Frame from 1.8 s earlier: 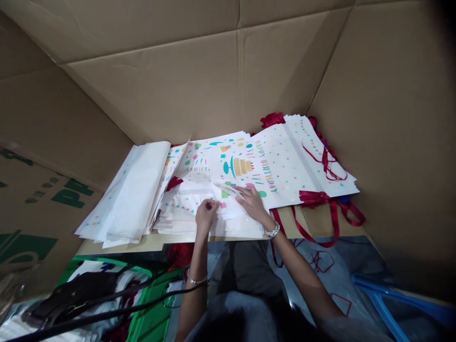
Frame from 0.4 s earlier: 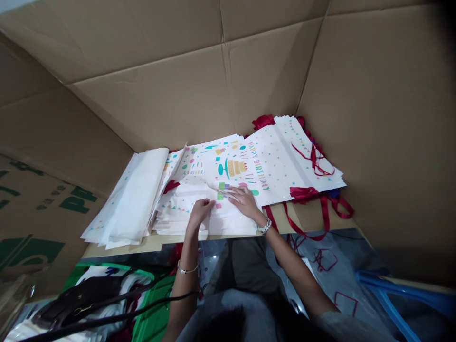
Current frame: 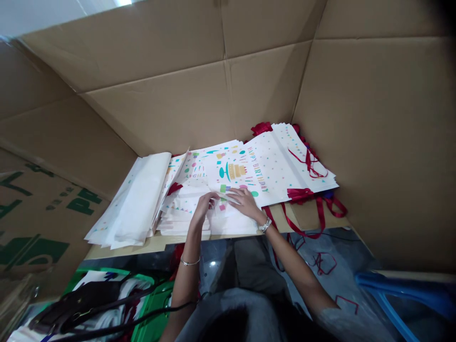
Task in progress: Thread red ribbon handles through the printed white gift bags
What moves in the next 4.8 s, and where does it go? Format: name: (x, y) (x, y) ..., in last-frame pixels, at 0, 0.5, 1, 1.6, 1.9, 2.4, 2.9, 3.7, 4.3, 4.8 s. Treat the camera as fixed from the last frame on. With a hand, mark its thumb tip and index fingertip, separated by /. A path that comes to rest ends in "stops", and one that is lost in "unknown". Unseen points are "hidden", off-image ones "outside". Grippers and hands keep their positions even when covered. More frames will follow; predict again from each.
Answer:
left hand: (214, 195)/(216, 200) (215, 205)/(213, 204) (222, 200)/(217, 204) (224, 214)/(224, 199) (223, 205)/(224, 199) (222, 204)/(226, 202) (223, 204)/(218, 200) (220, 200)/(217, 209) (220, 201)/(219, 205) (224, 199)/(221, 203)

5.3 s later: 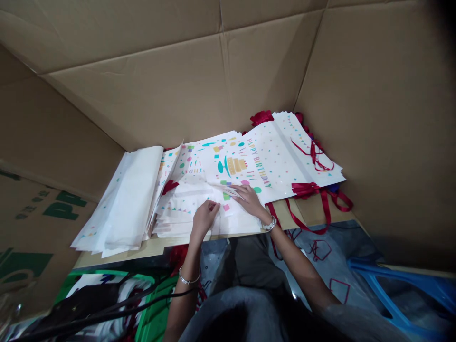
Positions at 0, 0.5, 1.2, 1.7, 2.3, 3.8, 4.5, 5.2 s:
left hand: (219, 204)/(216, 206) (220, 202)/(219, 207) (219, 197)/(218, 204) (226, 201)/(213, 191) (226, 201)/(217, 195) (223, 201)/(224, 201) stops

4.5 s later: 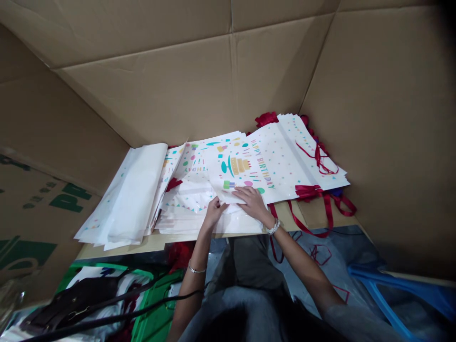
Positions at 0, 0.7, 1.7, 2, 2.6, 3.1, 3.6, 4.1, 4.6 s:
left hand: (230, 202)/(228, 197) (229, 200)/(226, 199) (226, 201)/(219, 196) (223, 198)/(225, 200) (229, 197)/(221, 193) (225, 199)/(227, 200) (227, 203)/(225, 190) (226, 202)/(220, 187) (227, 203)/(220, 197)

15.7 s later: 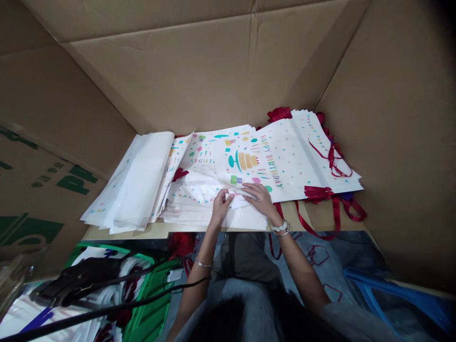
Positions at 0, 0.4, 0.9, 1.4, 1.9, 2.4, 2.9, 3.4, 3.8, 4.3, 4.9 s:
left hand: (235, 194)/(230, 195) (233, 196)/(233, 198) (236, 195)/(227, 190) (233, 196)/(232, 199) (236, 197)/(229, 190) (233, 197)/(233, 199) (235, 196)/(227, 190) (232, 198)/(232, 195) (234, 197)/(232, 197) (233, 197)/(227, 194) (230, 193)/(223, 184)

